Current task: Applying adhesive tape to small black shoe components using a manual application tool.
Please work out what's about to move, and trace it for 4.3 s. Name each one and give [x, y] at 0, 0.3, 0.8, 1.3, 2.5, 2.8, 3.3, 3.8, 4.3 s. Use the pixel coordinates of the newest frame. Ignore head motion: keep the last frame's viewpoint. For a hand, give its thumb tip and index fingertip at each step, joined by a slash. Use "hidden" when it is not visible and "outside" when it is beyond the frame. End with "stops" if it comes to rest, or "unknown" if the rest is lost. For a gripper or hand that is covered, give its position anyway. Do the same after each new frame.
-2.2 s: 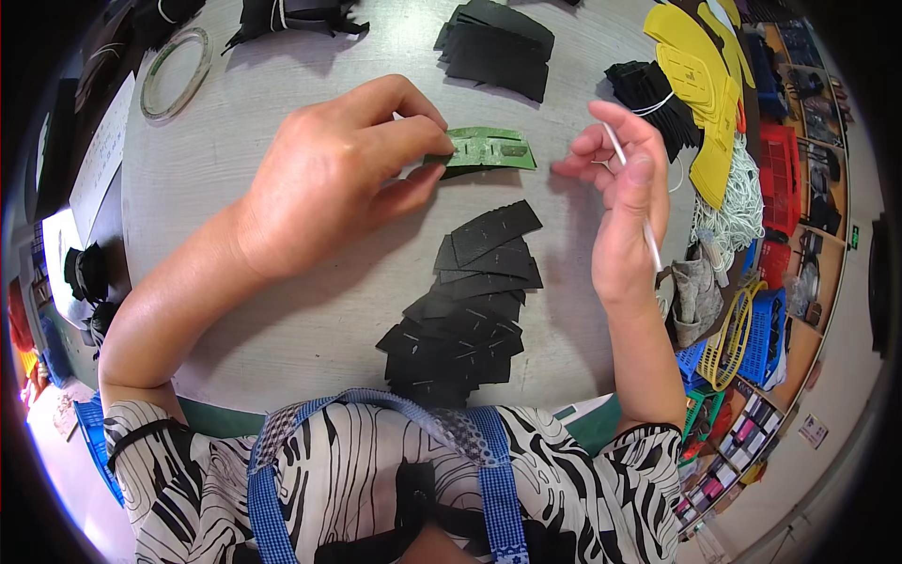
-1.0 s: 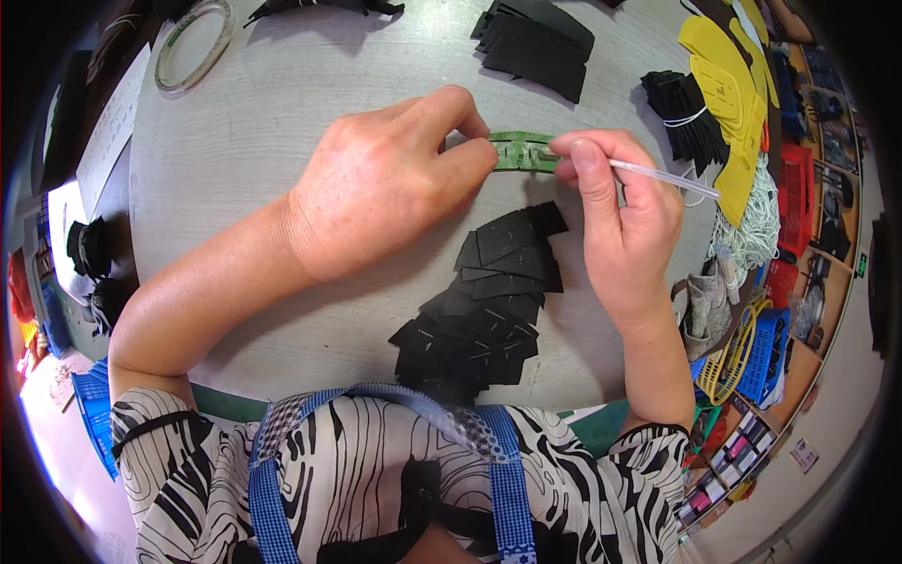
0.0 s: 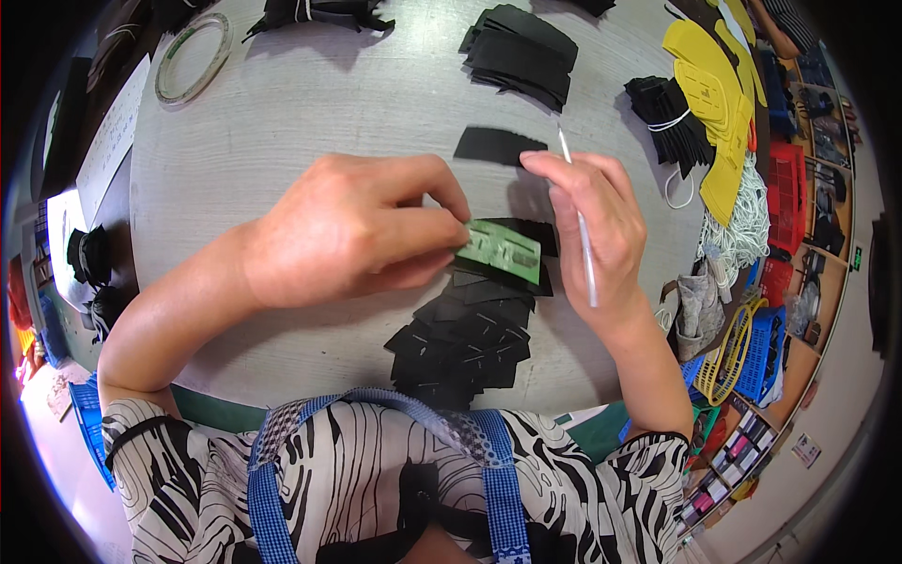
green slotted template: [498, 251] [513, 155] [506, 153] [503, 152] [507, 259] [494, 235] [505, 156] [497, 152] [505, 155]
thin white marking pen: [579, 214] [650, 191] [614, 183] [598, 163] [572, 107] [592, 203] [634, 188] [608, 174] [611, 160]
black shoe piece: [500, 147] hidden hidden hidden [501, 281] [497, 268] hidden hidden hidden
black shoe piece: hidden hidden hidden [518, 61] [517, 59] [496, 154] [501, 182] [506, 210] [510, 236]
left hand: [421, 247]/[449, 236] [436, 161]/[463, 147] [444, 166]/[467, 147] [448, 169]/[476, 152] [441, 254]/[460, 241] [418, 236]/[441, 221] [434, 161]/[458, 145] [438, 165]/[465, 147] [441, 167]/[461, 149]
right hand: [546, 185]/[534, 158] [623, 156]/[589, 127] [555, 153]/[544, 158] [520, 150]/[520, 159] [538, 95]/[544, 73] [539, 168]/[543, 149] [584, 151]/[565, 151] [529, 147]/[527, 156] [538, 144]/[537, 149]

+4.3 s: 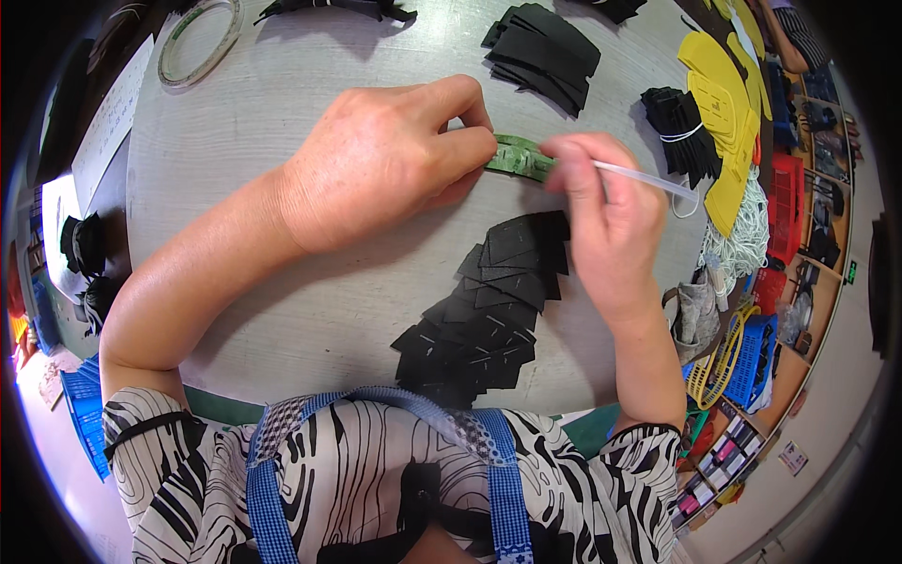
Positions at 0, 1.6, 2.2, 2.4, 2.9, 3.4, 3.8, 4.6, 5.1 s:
green slotted template: [517, 158] [521, 165] [516, 149] [514, 148] [520, 152] [504, 239] [515, 168] [512, 156] [520, 162]
thin white marking pen: [623, 171] [649, 210] [621, 192] [615, 179] [627, 169] [606, 138] [647, 223] [617, 187] [628, 179]
black shoe piece: hidden [525, 139] hidden hidden hidden [498, 268] [501, 239] stops
black shoe piece: hidden hidden hidden hidden hidden [536, 73] [519, 141] hidden hidden
left hand: [452, 166]/[473, 150] [440, 158]/[471, 147] [448, 150]/[475, 135] [450, 149]/[477, 135] [453, 150]/[473, 135] [429, 240]/[453, 228] [435, 172]/[464, 156] [450, 158]/[477, 144] [451, 160]/[476, 145]
right hand: [553, 150]/[550, 155] [633, 170]/[629, 132] [558, 160]/[551, 164] [547, 150]/[546, 156] [560, 144]/[556, 151] [562, 105]/[577, 96] [617, 182]/[630, 140] [542, 161]/[542, 166] [558, 154]/[555, 160]

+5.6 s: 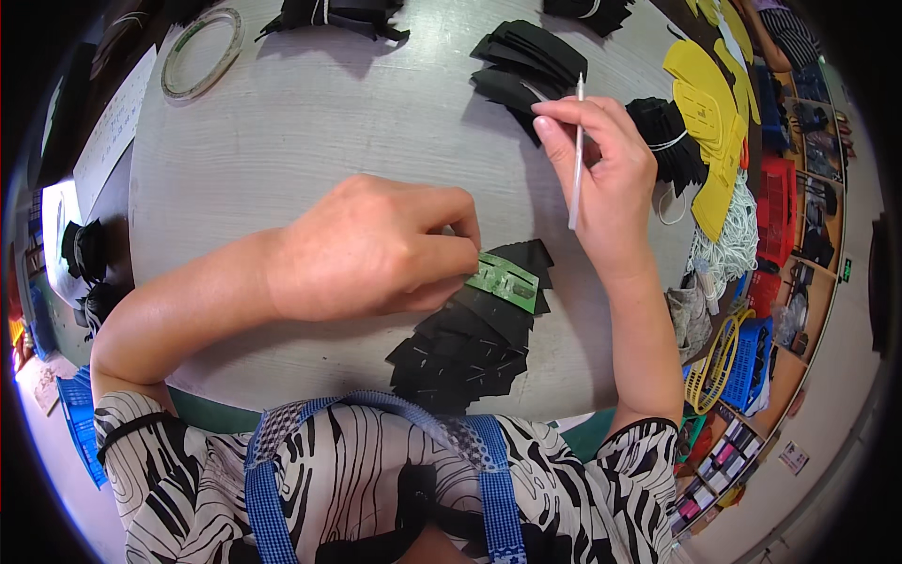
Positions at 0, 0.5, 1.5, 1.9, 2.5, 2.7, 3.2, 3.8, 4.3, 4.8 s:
green slotted template: [502, 281] [512, 185] [505, 179] [516, 188] [493, 266] [510, 201] [509, 180] [500, 176] [517, 236] [515, 156]
thin white marking pen: [578, 152] [632, 231] [603, 196] [634, 182] [569, 221] [634, 226] [623, 217] [599, 197] [621, 191] [645, 199]
black shoe piece: [495, 298] [494, 275] [494, 275] [494, 275] hidden hidden hidden hidden hidden hidden
black shoe piece: [510, 90] [515, 164] [512, 190] [510, 202] [507, 250] [507, 250] [507, 250] [507, 250] hidden hidden
black shoe piece: hidden [518, 105] [518, 105] [518, 105] [496, 173] [509, 164] [509, 164] [509, 212] [507, 252] [502, 248]
left hand: [435, 276]/[452, 267] [437, 183]/[465, 172] [449, 182]/[474, 166] [454, 193]/[472, 180] [423, 263]/[447, 250] [432, 199]/[462, 187] [440, 175]/[467, 163] [444, 176]/[468, 163] [456, 220]/[476, 207] [442, 154]/[472, 142]
right hand: [530, 135]/[542, 121] [623, 200]/[615, 156] [518, 174]/[526, 181] [561, 156]/[557, 158] [537, 198]/[545, 179] [633, 197]/[611, 154] [570, 188]/[557, 187] [520, 174]/[524, 180] [567, 144]/[561, 135] [619, 168]/[590, 133]

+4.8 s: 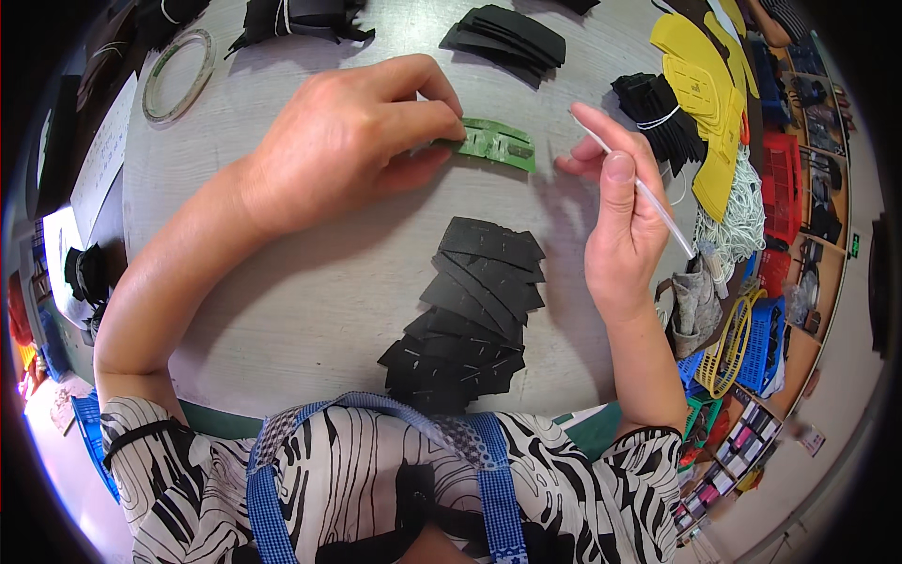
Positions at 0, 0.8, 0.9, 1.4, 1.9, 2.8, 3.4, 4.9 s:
green slotted template: [493, 145] [479, 139] [483, 140] [494, 173] [432, 128] [488, 142] [486, 142] [481, 243]
thin white marking pen: [637, 180] [578, 163] [592, 148] [643, 128] [572, 75] [625, 179] [601, 162] [532, 155]
black shoe piece: hidden hidden hidden [490, 189] [490, 210] [490, 210] [490, 210] hidden
black shoe piece: hidden hidden hidden [506, 35] [502, 33] hidden hidden [492, 222]
left hand: [417, 150]/[446, 135] [420, 150]/[445, 130] [421, 151]/[446, 131] [430, 175]/[447, 158] [359, 138]/[382, 120] [411, 158]/[437, 139] [423, 165]/[450, 143] [409, 248]/[433, 230]
right hand: [605, 149]/[572, 114] [507, 137]/[507, 146] [503, 136]/[505, 145] [576, 92]/[555, 83] [538, 46]/[541, 32] [601, 137]/[580, 112] [531, 138]/[524, 145] [516, 132]/[515, 113]

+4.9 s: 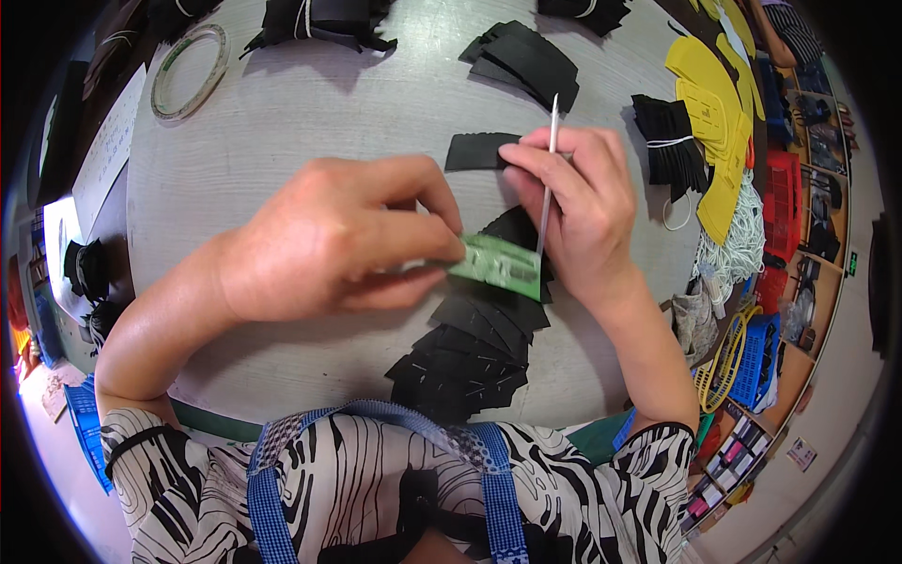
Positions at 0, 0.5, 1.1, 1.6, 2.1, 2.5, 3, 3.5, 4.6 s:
green slotted template: [496, 264] [504, 155] [494, 151] [494, 149] [508, 254] [493, 209] [499, 157] [486, 159] [527, 266]
thin white marking pen: [548, 178] [650, 215] [614, 170] [594, 153] [577, 115] [615, 203] [631, 183] [588, 178] [589, 149]
black shoe piece: [486, 151] hidden hidden hidden [503, 273] [507, 246] hidden hidden hidden
black shoe piece: [530, 59] [530, 59] [530, 59] [530, 59] [525, 57] [516, 242] stops
left hand: [423, 265]/[450, 249] [432, 166]/[458, 149] [433, 173]/[461, 151] [439, 171]/[462, 154] [446, 252]/[461, 239] [412, 220]/[435, 200] [433, 176]/[452, 158] [434, 184]/[459, 161] [456, 278]/[468, 253]
right hand: [533, 153]/[535, 135] [631, 190]/[617, 140] [525, 149]/[527, 155] [516, 132]/[518, 142] [540, 104]/[554, 83] [559, 167]/[562, 151] [572, 155]/[561, 152] [513, 155]/[516, 162] [563, 135]/[560, 116]

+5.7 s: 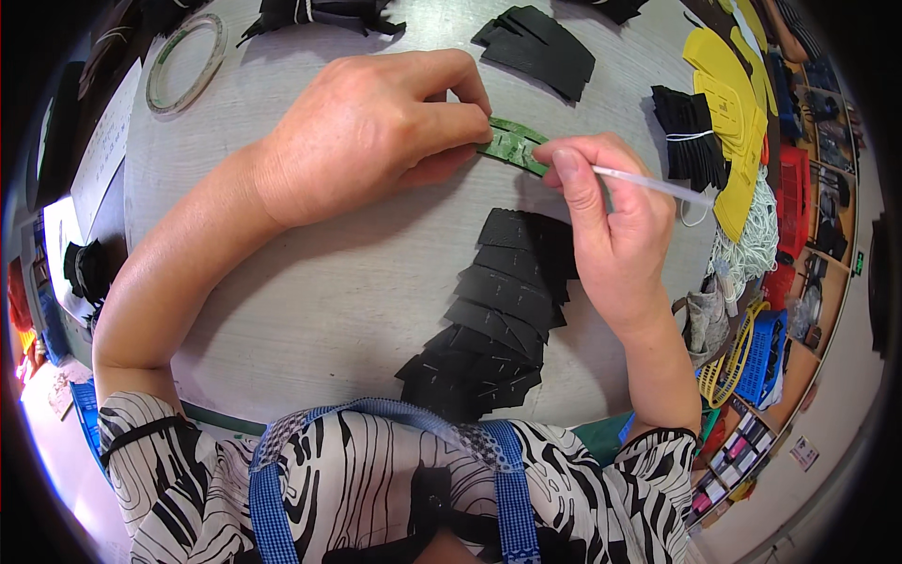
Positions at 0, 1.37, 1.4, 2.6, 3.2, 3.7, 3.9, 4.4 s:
green slotted template: [513, 145] [511, 155] [515, 142] [508, 135] [500, 171] [334, 239] stops
thin white marking pen: [627, 178] [655, 202] [665, 209] [601, 143] [618, 229] [576, 215] [587, 225] [552, 283]
black shoe piece: [541, 59] [541, 59] [541, 59] [541, 59] [541, 59] [512, 170] [512, 177] hidden
pile of marked black shoe pieces: [492, 317] [492, 317] [492, 317] [492, 317] [492, 317] [485, 329] [495, 344] [494, 342]
left hand: [441, 148]/[473, 130] [426, 187]/[461, 172] [429, 173]/[463, 156] [451, 153]/[475, 134] [401, 176]/[441, 164] [365, 374]/[433, 347] [402, 403]/[509, 351] [421, 340]/[536, 275]
right hand: [551, 149]/[549, 157] [563, 168]/[581, 138] [586, 167]/[605, 127] [520, 121]/[526, 128] [590, 194]/[574, 166] [538, 196]/[531, 172] [553, 204]/[533, 168] [513, 268]/[529, 235]

